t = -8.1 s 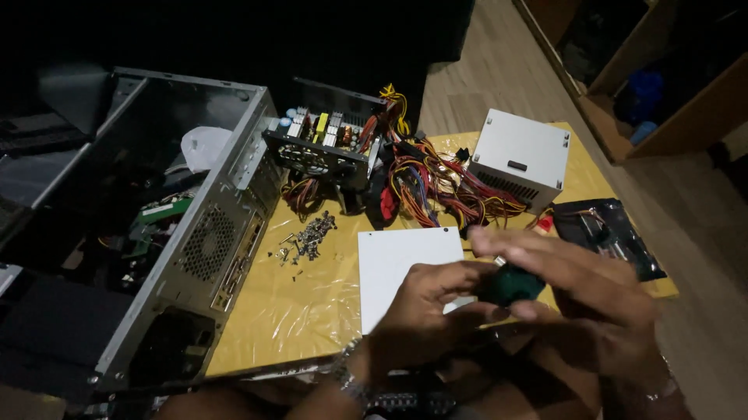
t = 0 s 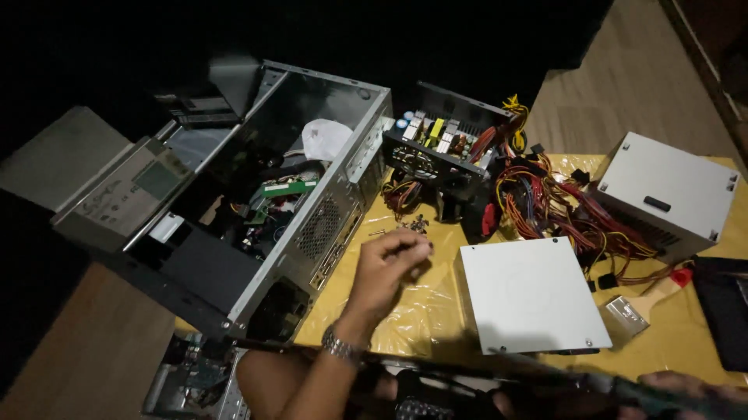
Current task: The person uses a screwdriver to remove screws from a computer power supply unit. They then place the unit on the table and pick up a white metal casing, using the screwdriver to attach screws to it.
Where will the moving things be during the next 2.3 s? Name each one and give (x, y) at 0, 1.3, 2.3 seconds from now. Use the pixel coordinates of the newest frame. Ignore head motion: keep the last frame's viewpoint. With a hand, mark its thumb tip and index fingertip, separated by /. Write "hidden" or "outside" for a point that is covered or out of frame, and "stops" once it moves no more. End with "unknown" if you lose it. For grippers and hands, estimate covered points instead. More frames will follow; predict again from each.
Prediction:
green and black screwdriver: (649, 396) (649, 343) (570, 214)
small metal screw: hidden (472, 303) (467, 244)
left hand: (429, 250)/(431, 248) (472, 305)/(473, 300) (470, 267)/(458, 242)
right hand: (654, 375)/(657, 396) (662, 336)/(645, 335) (580, 206)/(627, 166)

